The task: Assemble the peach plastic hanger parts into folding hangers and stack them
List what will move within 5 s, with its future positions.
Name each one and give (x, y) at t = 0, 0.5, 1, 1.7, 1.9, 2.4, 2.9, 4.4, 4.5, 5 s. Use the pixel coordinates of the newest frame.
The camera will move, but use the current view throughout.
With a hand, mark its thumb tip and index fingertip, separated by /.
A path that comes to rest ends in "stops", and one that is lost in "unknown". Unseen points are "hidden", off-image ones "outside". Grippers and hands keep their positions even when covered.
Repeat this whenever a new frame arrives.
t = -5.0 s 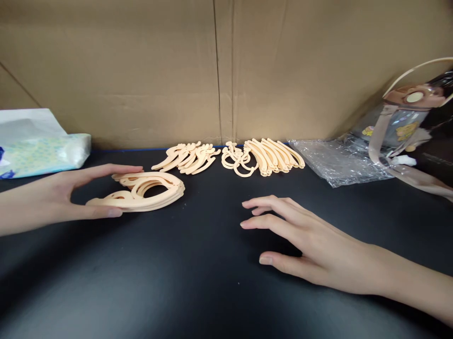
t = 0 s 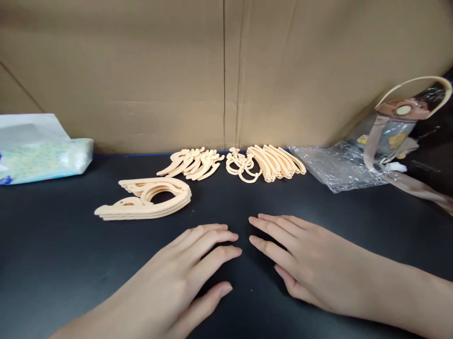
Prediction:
peach hanger end piece with curved notch: hidden hidden (209, 167) (212, 164) (232, 173) (248, 251) (247, 247) (249, 255) stops
peach hanger end piece with curved notch: hidden hidden (208, 165) (211, 164) (232, 172) (248, 256) (246, 254) (246, 277) stops
left hand: (224, 277)/(245, 255) (219, 279)/(242, 256) (220, 281)/(244, 255) (220, 280)/(244, 256) (220, 279)/(242, 259) (225, 266)/(244, 241) (221, 262)/(236, 264) (221, 262)/(236, 232) (223, 263)/(236, 234) (219, 266)/(234, 241)
right hand: (270, 264)/(250, 239) (219, 156)/(217, 153) (215, 156)/(212, 156) (230, 152)/(229, 156) (247, 167)/(250, 171) (287, 251)/(271, 245) (263, 208)/(261, 202) (250, 209)/(249, 207) (257, 181)/(256, 177) (259, 159)/(263, 150)

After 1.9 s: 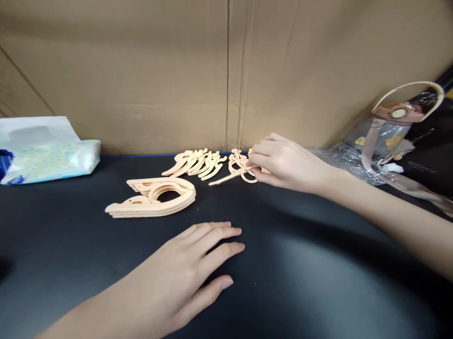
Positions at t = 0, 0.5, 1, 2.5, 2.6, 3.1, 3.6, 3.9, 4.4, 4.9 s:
peach hanger end piece with curved notch: (235, 173) (251, 247) (250, 243) (253, 251) (253, 252) (252, 252) (253, 253) (258, 262) (263, 274) (264, 279)
peach hanger end piece with curved notch: (235, 172) (252, 251) (250, 250) (251, 271) (251, 272) (250, 272) (250, 273) (252, 283) (251, 298) (255, 301)
peach hanger hook: hidden hidden hidden (244, 231) (246, 233) (245, 237) (245, 239) (251, 248) (252, 266) (247, 267)
long peach hanger arm: hidden hidden hidden hidden hidden (264, 162) (270, 150) (252, 190) (244, 200) (245, 201)
long peach hanger arm: hidden hidden hidden hidden hidden (269, 161) (271, 146) (254, 181) (244, 191) (249, 190)
left hand: (225, 272)/(246, 254) (230, 260)/(247, 237) (226, 256)/(240, 259) (227, 256)/(240, 229) (228, 257)/(240, 230) (224, 260)/(238, 237) (225, 260)/(241, 240) (227, 269)/(245, 249) (225, 272)/(246, 260) (217, 248)/(238, 238)
right hand: (250, 167)/(252, 172) (289, 245)/(273, 241) (266, 206)/(263, 201) (253, 207)/(252, 205) (259, 181)/(258, 177) (260, 160)/(264, 152) (267, 155)/(272, 145) (261, 191)/(264, 181) (252, 202)/(255, 198) (250, 265)/(249, 251)

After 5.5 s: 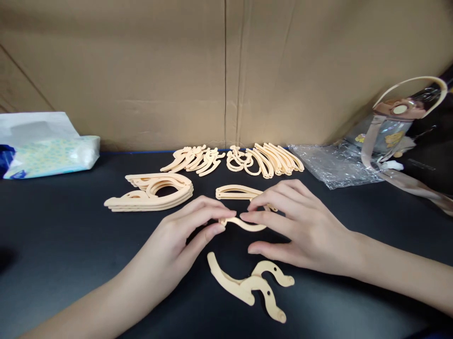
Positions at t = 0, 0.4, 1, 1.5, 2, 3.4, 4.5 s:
peach hanger hook: (247, 227) (262, 204) (272, 183) (265, 198) (262, 212) (262, 215) (262, 218)
long peach hanger arm: (241, 196) (245, 200) (250, 206) (222, 232) (218, 237) (222, 243) (223, 241)
left hand: (225, 223)/(240, 222) (265, 208)/(271, 206) (238, 211)/(238, 212) (198, 217)/(214, 224) (220, 221)/(215, 222) (233, 244)/(239, 240) (234, 240)/(230, 249)
right hand: (250, 241)/(248, 223) (264, 208)/(269, 211) (278, 183)/(268, 183) (266, 212)/(258, 219) (264, 226)/(259, 236) (258, 240)/(263, 238) (258, 243)/(260, 243)

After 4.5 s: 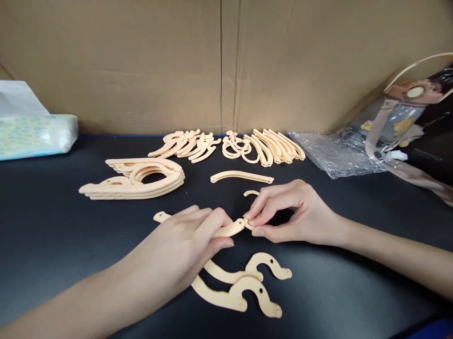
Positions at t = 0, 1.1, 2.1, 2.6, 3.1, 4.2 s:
left hand: (226, 232)/(222, 241) (225, 235)/(224, 247) (227, 238)/(227, 246) (225, 233)/(231, 233) (222, 228)/(231, 234) (226, 233)/(245, 225)
right hand: (252, 235)/(255, 235) (252, 242)/(254, 243) (248, 238)/(244, 225) (248, 226)/(242, 222) (248, 235)/(242, 226) (240, 237)/(240, 218)

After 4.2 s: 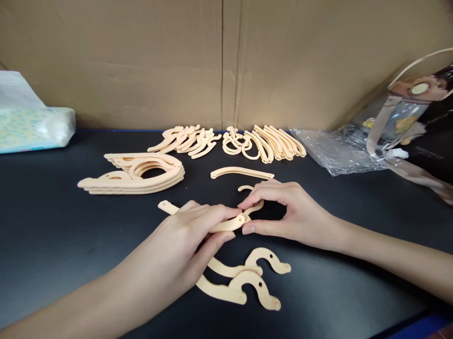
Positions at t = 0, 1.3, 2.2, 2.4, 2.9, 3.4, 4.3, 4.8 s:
peach hanger hook: (259, 205) (259, 179) (240, 183) (232, 182) (216, 173) (221, 174) (229, 183) (229, 183)
long peach hanger arm: (212, 227) (207, 238) (189, 251) (175, 267) (164, 250) (169, 250) (167, 259) (167, 261)
long peach hanger arm: (242, 170) (242, 170) (242, 170) (244, 171) (258, 187) (255, 202) (252, 209) (254, 208)
left hand: (226, 228)/(245, 221) (228, 233)/(229, 232) (239, 212)/(237, 226) (236, 212)/(237, 208) (218, 194)/(218, 208) (220, 199)/(227, 200) (226, 210)/(233, 205) (226, 211)/(234, 207)
right hand: (240, 232)/(240, 214) (244, 222)/(246, 226) (254, 194)/(254, 190) (255, 183)/(251, 170) (273, 170)/(268, 181) (255, 183)/(283, 196) (254, 190)/(269, 201) (252, 211)/(265, 202)

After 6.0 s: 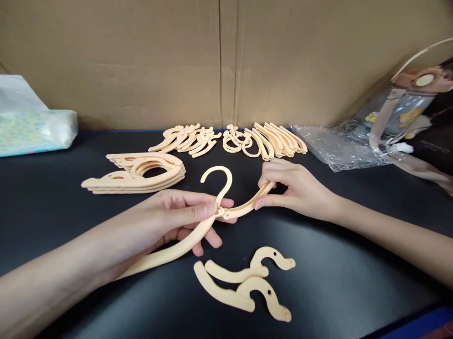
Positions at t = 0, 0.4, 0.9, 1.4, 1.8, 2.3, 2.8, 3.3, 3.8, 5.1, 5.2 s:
peach hanger end piece with curved notch: (256, 266) (256, 266) (256, 266) (256, 266) (256, 266) (256, 266) (256, 266) (256, 239) (205, 235) (198, 239) (198, 239)
peach hanger hook: (229, 180) (233, 183) (229, 175) (227, 165) (260, 132) (276, 175) (272, 170) (272, 170) (272, 166) (267, 174) (268, 175)
long peach hanger arm: (173, 252) (174, 256) (184, 243) (198, 226) (220, 199) (234, 222) (243, 221) (246, 213) (233, 207) (234, 221) (234, 222)
long peach hanger arm: (253, 202) (253, 206) (252, 202) (252, 198) (293, 175) (311, 213) (312, 201) (293, 198) (315, 200) (312, 202) (307, 194)
left hand: (227, 205)/(235, 208) (233, 213)/(241, 212) (229, 206)/(234, 200) (230, 202)/(232, 197) (227, 209)/(231, 206) (224, 227)/(238, 221) (229, 228)/(247, 223) (238, 254)/(251, 233) (204, 230)/(212, 241) (213, 237)/(189, 249) (212, 237)/(188, 251)
right hand: (249, 205)/(266, 198) (251, 210)/(266, 198) (248, 200)/(268, 199) (245, 193)/(268, 200) (298, 175)/(309, 186) (325, 216)/(330, 219) (315, 217)/(314, 207) (289, 239)/(290, 250) (233, 209)/(244, 226) (237, 225)/(238, 225) (236, 224)/(237, 225)

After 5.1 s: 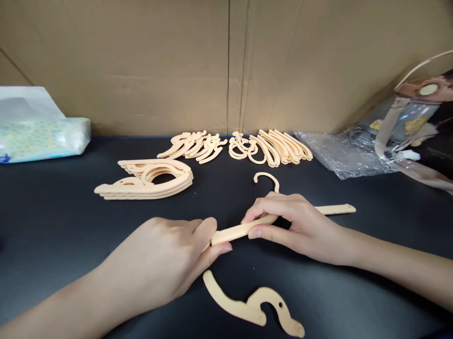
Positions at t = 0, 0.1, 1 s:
peach hanger end piece with curved notch: (207, 246) (208, 246) (210, 224)
peach hanger hook: (276, 182) (276, 182) (271, 174)
long peach hanger arm: (243, 229) (244, 229) (259, 236)
long peach hanger arm: (322, 210) (317, 202) (297, 198)
left hand: (223, 245)/(199, 257) (222, 245)/(198, 258) (216, 256)/(234, 255)
right hand: (247, 232)/(248, 233) (246, 232)/(247, 233) (278, 210)/(267, 204)

